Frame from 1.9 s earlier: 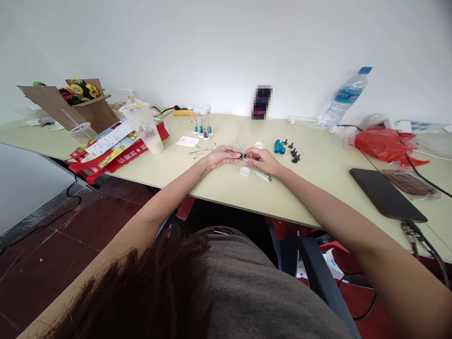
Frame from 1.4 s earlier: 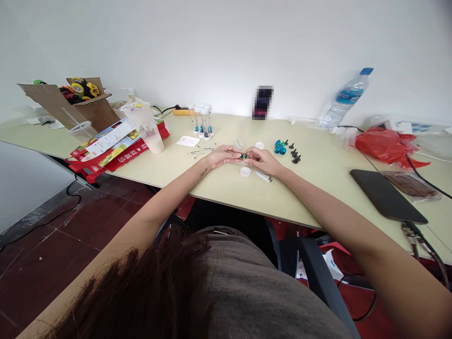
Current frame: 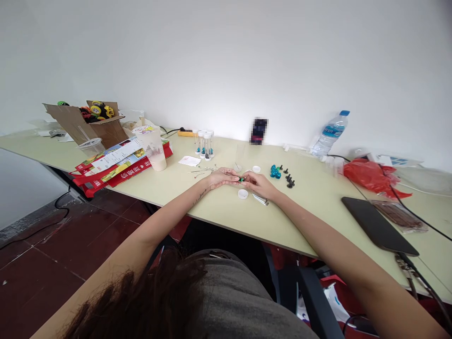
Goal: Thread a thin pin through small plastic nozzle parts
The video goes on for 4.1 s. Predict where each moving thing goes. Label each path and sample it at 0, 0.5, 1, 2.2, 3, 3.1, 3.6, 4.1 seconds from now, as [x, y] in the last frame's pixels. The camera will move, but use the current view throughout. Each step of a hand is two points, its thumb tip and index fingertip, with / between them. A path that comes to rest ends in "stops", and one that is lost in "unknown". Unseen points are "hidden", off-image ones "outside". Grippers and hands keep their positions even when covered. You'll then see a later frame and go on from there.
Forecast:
left hand: [238, 179]/[239, 178] [238, 179]/[239, 178] [238, 179]/[238, 178] [237, 179]/[239, 177] [245, 182]/[249, 177] [245, 181]/[248, 176] [244, 179]/[245, 177] [241, 177]/[240, 179]
right hand: [243, 183]/[242, 180] [243, 181]/[245, 185] [242, 183]/[243, 183] [243, 181]/[244, 186] [249, 175]/[250, 184] [249, 174]/[250, 184] [248, 174]/[249, 184] [246, 179]/[247, 180]

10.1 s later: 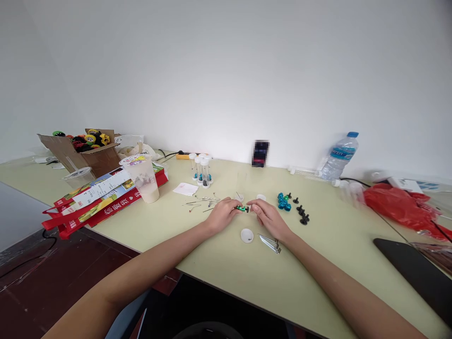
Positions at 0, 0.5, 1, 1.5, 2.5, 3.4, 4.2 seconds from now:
right hand: [254, 205]/[249, 211] [255, 205]/[250, 213] [254, 205]/[250, 213] [254, 205]/[250, 213] [249, 209]/[249, 213] [248, 213]/[249, 212] [248, 214]/[248, 208]

